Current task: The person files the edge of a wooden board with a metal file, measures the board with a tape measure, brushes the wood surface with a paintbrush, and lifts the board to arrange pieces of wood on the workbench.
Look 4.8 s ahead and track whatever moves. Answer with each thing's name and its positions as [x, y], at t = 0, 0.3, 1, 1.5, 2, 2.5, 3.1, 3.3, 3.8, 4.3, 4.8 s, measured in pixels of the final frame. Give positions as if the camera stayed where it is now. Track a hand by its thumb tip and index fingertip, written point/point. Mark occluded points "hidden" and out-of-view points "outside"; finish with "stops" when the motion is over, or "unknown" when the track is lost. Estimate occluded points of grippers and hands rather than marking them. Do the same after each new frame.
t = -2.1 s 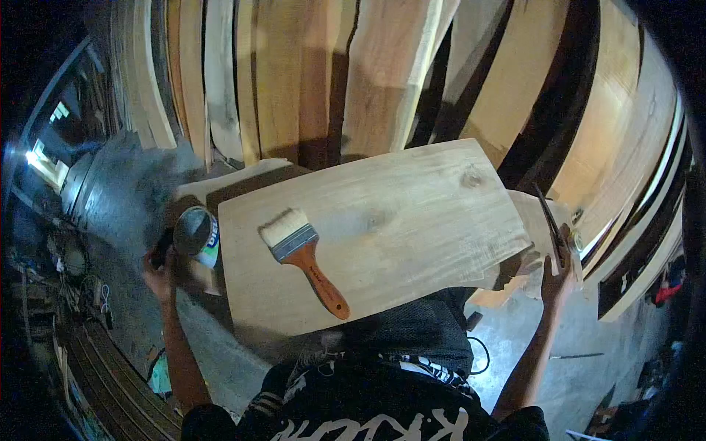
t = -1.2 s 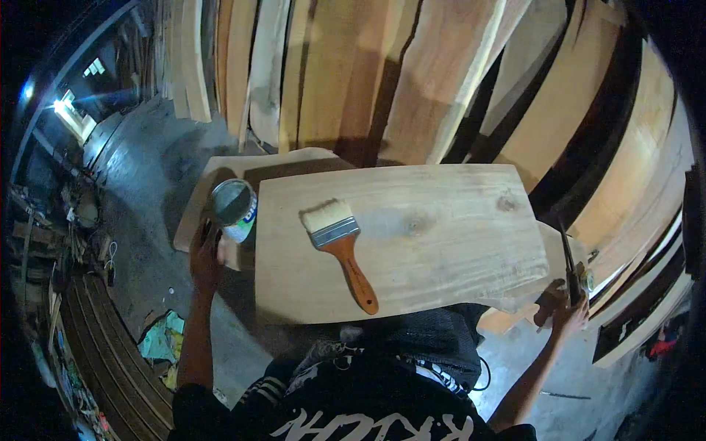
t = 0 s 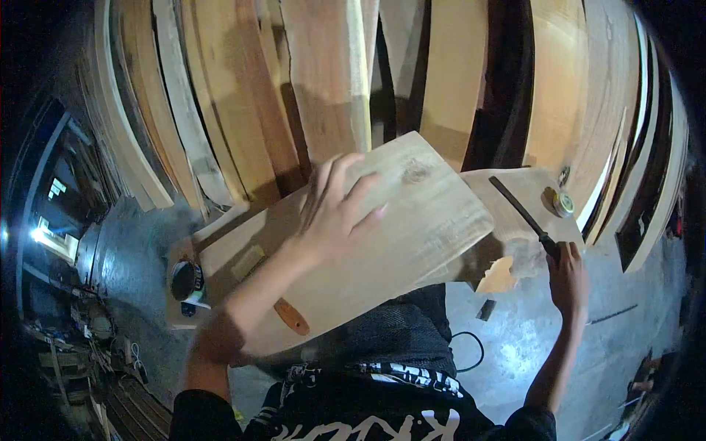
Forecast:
metal file with dark handle: [529, 220] [536, 256] [484, 213] [482, 197] [493, 213] [449, 166] [478, 220] [445, 171] [479, 229] [425, 159] [467, 244]
left hand: [381, 210]/[378, 174] [403, 171]/[384, 144] [399, 174]/[379, 145] [405, 174]/[385, 146] [400, 172]/[384, 147] [400, 178]/[387, 158] [400, 173]/[384, 146] [399, 174]/[386, 148] [392, 175]/[384, 149] [390, 179]/[377, 149] [384, 181]/[375, 157]
right hand: [554, 258]/[561, 252] [561, 303]/[568, 281] [519, 248]/[512, 222] [517, 227]/[510, 199] [532, 246]/[525, 215] [480, 184]/[477, 172] [519, 252]/[517, 236] [473, 193]/[473, 184] [517, 273]/[515, 237] [449, 183]/[449, 168] [501, 294]/[497, 259]

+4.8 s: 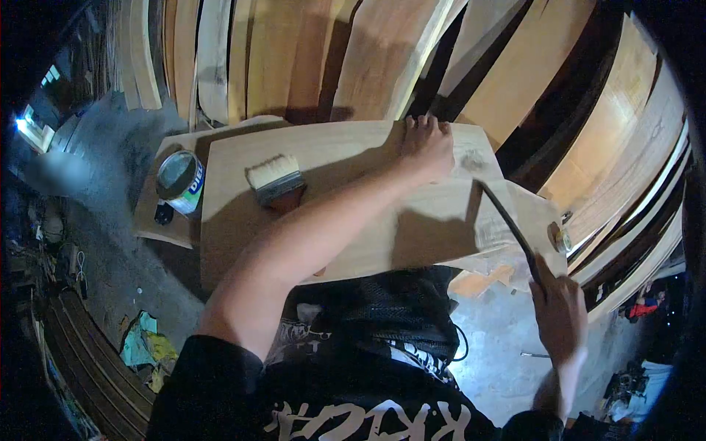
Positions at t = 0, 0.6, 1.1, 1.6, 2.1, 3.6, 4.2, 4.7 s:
metal file with dark handle: [520, 236] [503, 162] [529, 281] [503, 169] [508, 279] [488, 263] [453, 245] [469, 303]
left hand: [442, 150]/[440, 125] [448, 149]/[445, 130] [442, 151]/[441, 134] [448, 149]/[446, 130] [425, 137]/[421, 131] [416, 124]/[408, 121] [415, 125]/[409, 125] [408, 123]/[402, 122]
right hand: [537, 288]/[541, 257] [522, 194]/[522, 190] [547, 335]/[553, 306] [513, 196]/[512, 199] [528, 339]/[530, 302] [517, 283]/[502, 261] [468, 248]/[441, 254] [491, 319]/[461, 325]

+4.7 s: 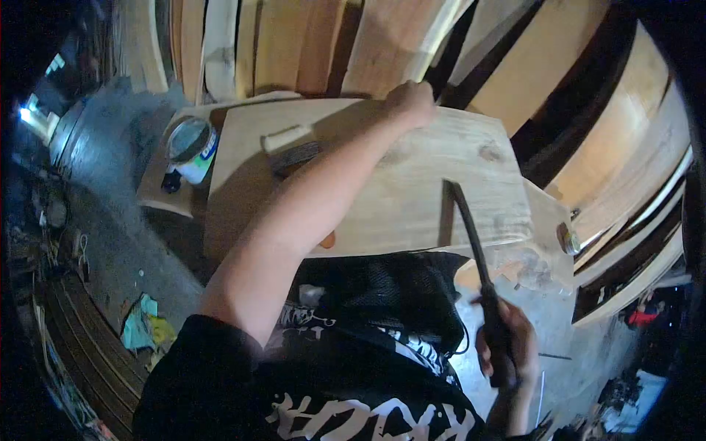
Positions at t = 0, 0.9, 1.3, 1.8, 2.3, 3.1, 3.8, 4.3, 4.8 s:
metal file with dark handle: [485, 281] [464, 256] [444, 240] [449, 261] [425, 188] [403, 206] [431, 257] [522, 247] [535, 245]
left hand: [424, 104]/[418, 102] [390, 95]/[376, 97] [387, 100]/[384, 101] [385, 98]/[383, 97] [389, 94]/[381, 99] [391, 84]/[378, 90] [395, 92]/[379, 94] [396, 93]/[380, 98] [398, 92]/[381, 102]
right hand: [507, 298]/[475, 305] [481, 268]/[456, 277] [461, 253]/[438, 263] [472, 280]/[441, 287] [434, 186]/[408, 194] [411, 206]/[387, 214] [434, 283]/[414, 277] [528, 279]/[510, 255] [527, 253]/[536, 248]

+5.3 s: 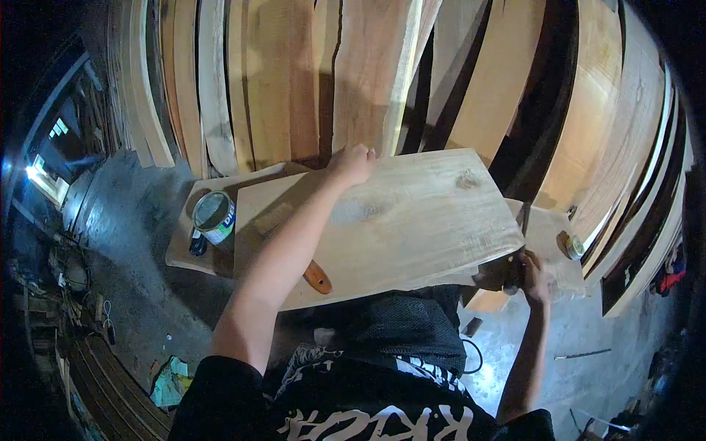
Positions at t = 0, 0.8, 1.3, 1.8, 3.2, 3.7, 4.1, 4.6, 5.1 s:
metal file with dark handle: [521, 248] [505, 264] stops
paintbrush with orange-brown handle: [310, 269] [310, 269] [310, 269] [310, 269] [198, 204] [202, 210] [207, 211] stops
tape measure with yellow button: [574, 246] [574, 246] [575, 243] [576, 206] [335, 199] [338, 211] [339, 212] [302, 231] [317, 234]
left hand: [373, 151]/[363, 160] [374, 152]/[365, 160] [378, 156]/[372, 160] [325, 240]/[322, 223] [197, 226]/[188, 213] [203, 223]/[192, 209] [208, 230]/[197, 216] [262, 232]/[269, 241] [252, 243]/[257, 245]
right hand: [522, 254]/[516, 253] [524, 262]/[538, 258] [560, 242]/[571, 233] [565, 205]/[576, 187] [341, 221]/[328, 182] [339, 231]/[325, 197] [342, 229]/[326, 196] [290, 250]/[284, 223] [302, 251]/[308, 233]

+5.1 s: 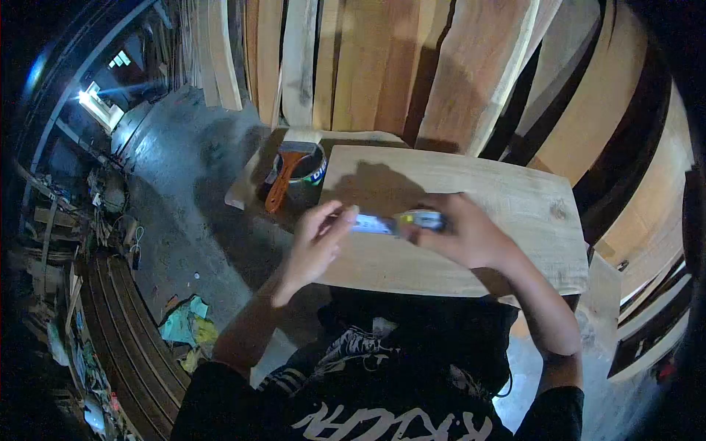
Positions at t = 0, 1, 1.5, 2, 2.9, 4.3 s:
tape measure with yellow button: [422, 223] [602, 256] [603, 256] [601, 256] [600, 256] [582, 251]
left hand: [348, 214]/[350, 216] [314, 220]/[311, 227] [314, 222]/[314, 229] stops
right hand: [411, 239]/[414, 219] [605, 248]/[601, 247] [604, 251]/[599, 246] [604, 252]/[597, 246] [604, 253]/[599, 247] [585, 246]/[592, 237]

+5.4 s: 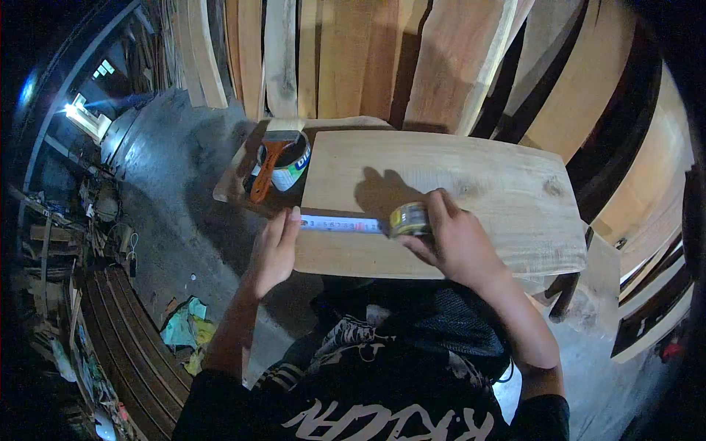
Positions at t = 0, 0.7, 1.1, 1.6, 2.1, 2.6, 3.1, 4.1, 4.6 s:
tape measure with yellow button: [410, 220] [418, 237] [432, 237] [453, 246] [448, 248] [447, 248] [447, 245] [448, 221] [449, 228]
left hand: [295, 211]/[293, 223] [392, 264]/[378, 239] [427, 279]/[406, 260] [442, 280]/[461, 208] [444, 275]/[451, 219] [442, 277]/[447, 221] [442, 273]/[449, 218] [443, 249]/[444, 196] [439, 253]/[443, 200]
right hand: [403, 239]/[429, 204] [418, 260]/[424, 219] [437, 266]/[437, 209] [462, 273]/[462, 211] [449, 280]/[466, 209] [438, 280]/[458, 208] [437, 279]/[457, 206] [440, 279]/[479, 195] [446, 280]/[451, 253]

